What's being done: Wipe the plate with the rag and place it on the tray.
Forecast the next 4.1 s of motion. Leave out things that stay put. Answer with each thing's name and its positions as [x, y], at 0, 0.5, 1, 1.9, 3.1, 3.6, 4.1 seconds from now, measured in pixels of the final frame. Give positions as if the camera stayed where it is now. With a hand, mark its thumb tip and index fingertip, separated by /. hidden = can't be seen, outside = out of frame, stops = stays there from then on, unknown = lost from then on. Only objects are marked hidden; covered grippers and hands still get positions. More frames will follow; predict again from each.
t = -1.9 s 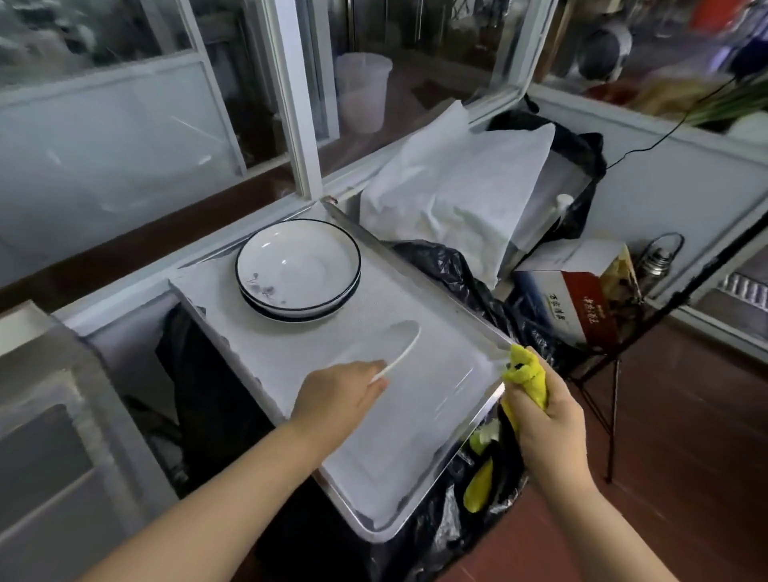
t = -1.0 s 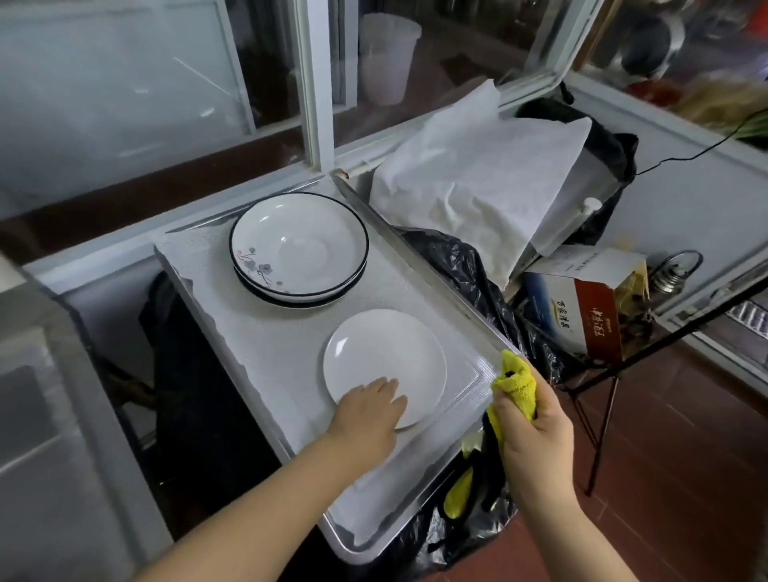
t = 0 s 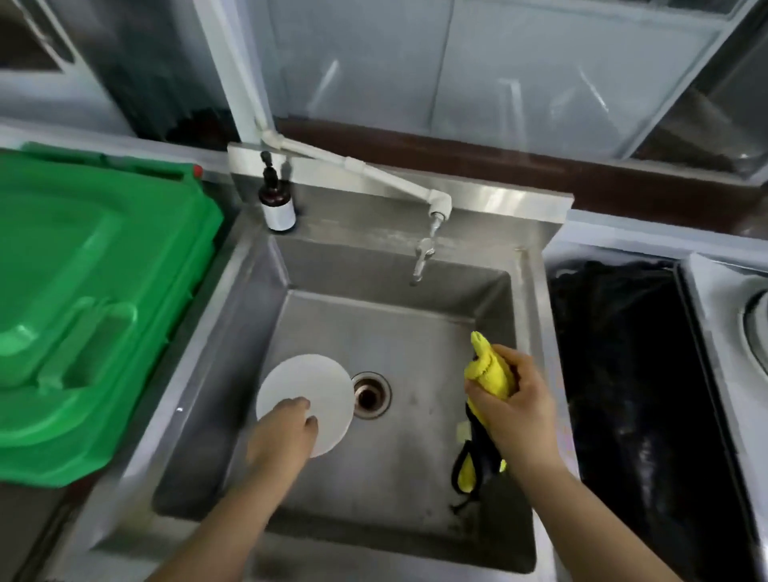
yellow rag with black trim: [487, 384] [400, 383] [398, 386] [391, 387] [277, 251] [274, 114] [157, 180]
small white plate: [305, 404] [305, 403] [305, 404] [286, 345] [269, 193] [230, 197] [253, 214]
left hand: [309, 409]/[307, 395] [263, 421]/[255, 425] [263, 422]/[256, 424] [238, 335]/[248, 347] outside/[78, 156] outside/[14, 154] unknown
right hand: [466, 382]/[486, 351] [383, 387]/[403, 357] [385, 389]/[398, 364] [380, 382]/[384, 358] [104, 298]/[105, 176] [116, 126]/outside outside

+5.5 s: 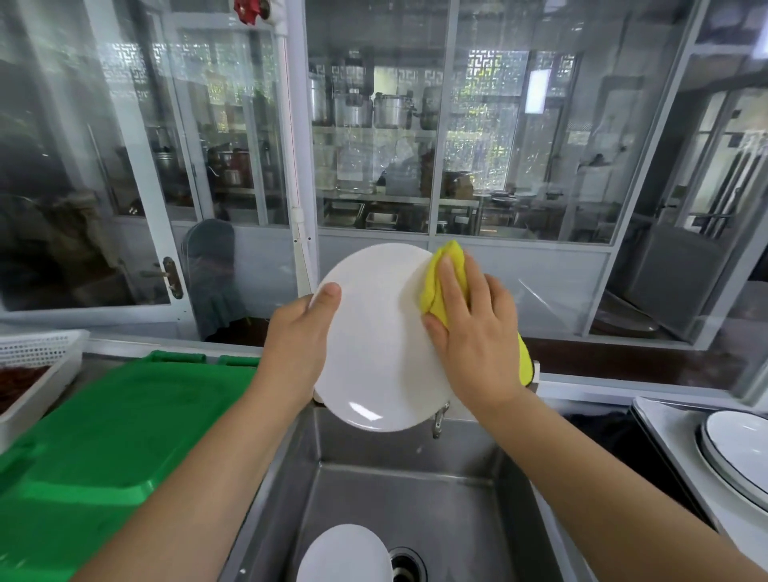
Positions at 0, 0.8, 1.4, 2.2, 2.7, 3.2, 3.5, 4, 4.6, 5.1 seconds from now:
yellow rag with black trim: [468, 314] [430, 386] [461, 367] [432, 398] [445, 361] [417, 386] [449, 358] [448, 359] [446, 320] [469, 356]
small white plate: [386, 337] [382, 335] [377, 337] [377, 355] [390, 355] [380, 350] [381, 345] [391, 364] [409, 390] [402, 344]
left hand: [332, 282]/[354, 309] [312, 296]/[328, 311] [305, 306]/[325, 316] [357, 334]/[357, 346] [349, 328]/[354, 324] [337, 314]/[342, 318] [343, 312]/[350, 318] [351, 322]/[358, 324] [379, 346]/[391, 346] [373, 307]/[381, 313]
right hand: [432, 309]/[452, 265] [375, 421]/[367, 371] [442, 324]/[439, 313] [406, 380]/[392, 370] [416, 364]/[438, 321] [388, 405]/[387, 364] [423, 365]/[431, 324] [418, 371]/[422, 333] [428, 329]/[435, 288] [475, 290]/[463, 272]

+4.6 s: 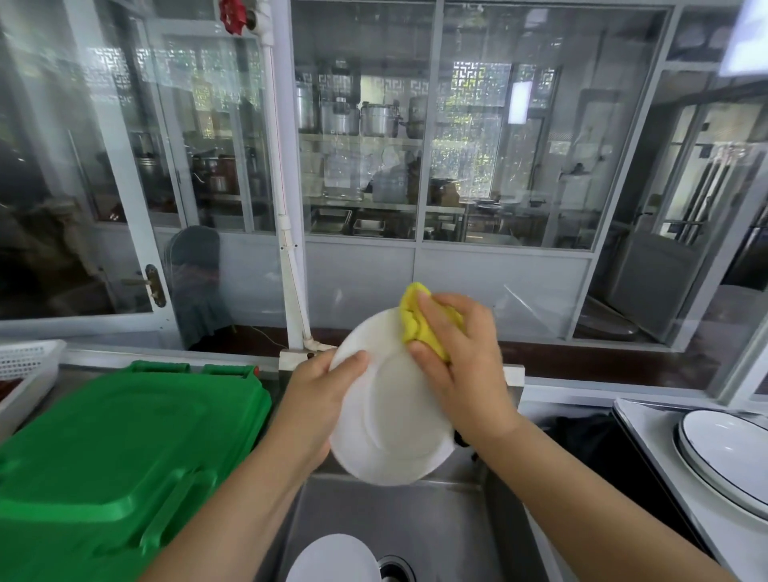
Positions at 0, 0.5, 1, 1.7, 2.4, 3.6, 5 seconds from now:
yellow rag with black trim: [430, 326] [453, 361] [462, 365] [455, 378] [441, 365] [424, 411] [402, 377]
small white plate: [394, 396] [385, 351] [380, 386] [391, 373] [408, 423] [382, 340] [344, 404]
left hand: [363, 353]/[376, 352] [357, 314]/[365, 320] [380, 355]/[373, 338] [375, 343]/[374, 336] [411, 383]/[410, 369] [330, 322]/[339, 328] [319, 369]/[318, 362]
right hand: [412, 336]/[419, 294] [457, 297]/[445, 279] [415, 360]/[440, 306] [452, 334]/[461, 295] [392, 374]/[394, 311] [366, 421]/[367, 390] [381, 383]/[390, 350]

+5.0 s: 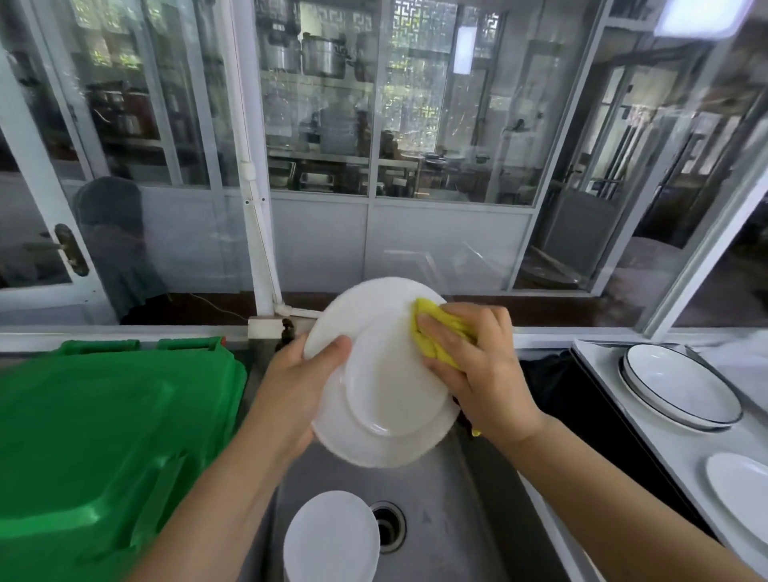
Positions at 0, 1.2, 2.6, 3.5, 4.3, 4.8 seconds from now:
yellow rag with black trim: [444, 338] outside outside outside outside outside
small white plate: [384, 372] [718, 442] outside outside stops
left hand: [350, 336]/[351, 329] [722, 416]/[723, 419] outside [766, 521]/[724, 458] [763, 548]/[710, 472] [732, 505]/[705, 451]
right hand: [423, 346]/[427, 311] outside outside [759, 482]/[761, 456] outside/[745, 503] outside

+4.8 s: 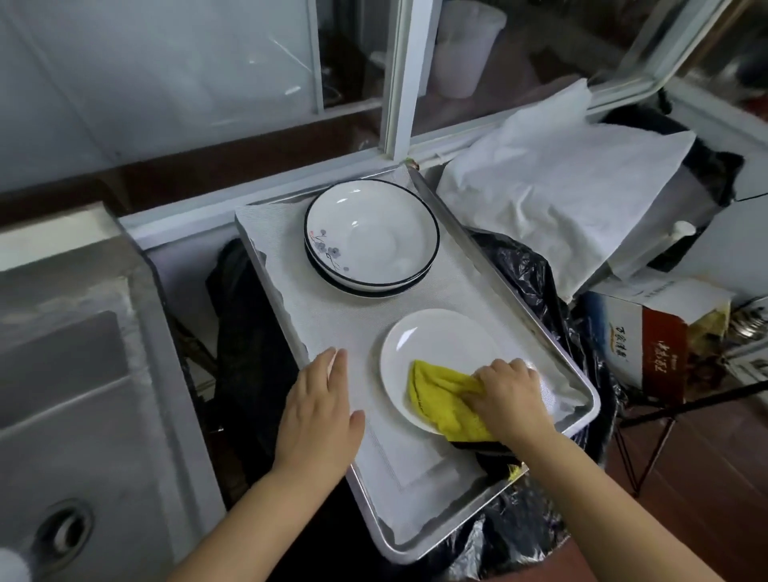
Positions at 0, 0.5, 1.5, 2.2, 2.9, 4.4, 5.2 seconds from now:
yellow rag with black trim: [456, 403] [261, 453] outside outside outside hidden hidden
left hand: [358, 421]/[338, 355] [230, 431]/[248, 375] outside outside outside unknown
right hand: [462, 390]/[474, 378] [246, 437]/[243, 410] outside outside outside unknown

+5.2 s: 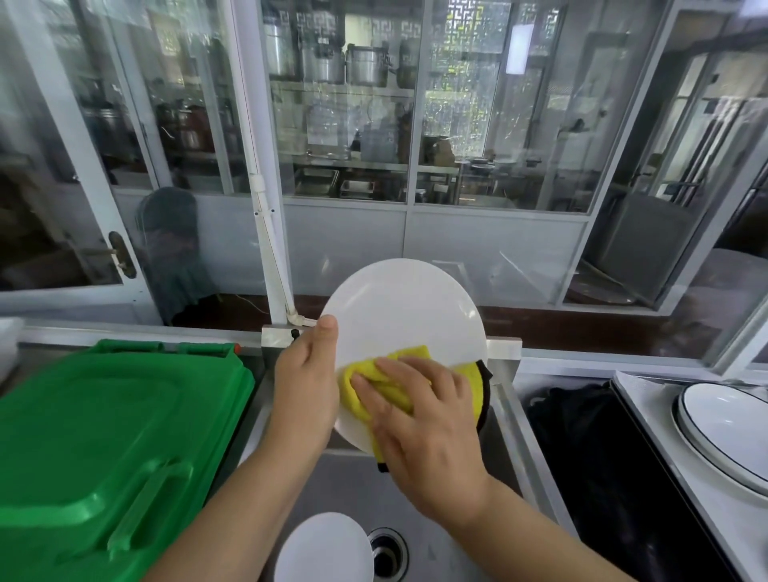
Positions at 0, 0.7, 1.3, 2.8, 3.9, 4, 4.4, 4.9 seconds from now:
yellow rag with black trim: [414, 389] [417, 317] [462, 328] [408, 367] [471, 316] [447, 309] [399, 321] [471, 329]
small white plate: [402, 356] [417, 366] [405, 359] [409, 314] [409, 341] [426, 353] [419, 359] [378, 322]
left hand: [326, 312]/[353, 322] [354, 317]/[378, 347] [346, 336]/[366, 331] [317, 296]/[373, 306] [335, 285]/[369, 307] [335, 291]/[375, 312] [327, 297]/[374, 304] [303, 302]/[325, 303]
right hand: [377, 408]/[355, 374] [389, 317]/[380, 273] [443, 307]/[453, 264] [352, 382]/[344, 339] [430, 308]/[432, 274] [401, 304]/[403, 265] [353, 317]/[348, 279] [450, 299]/[462, 279]

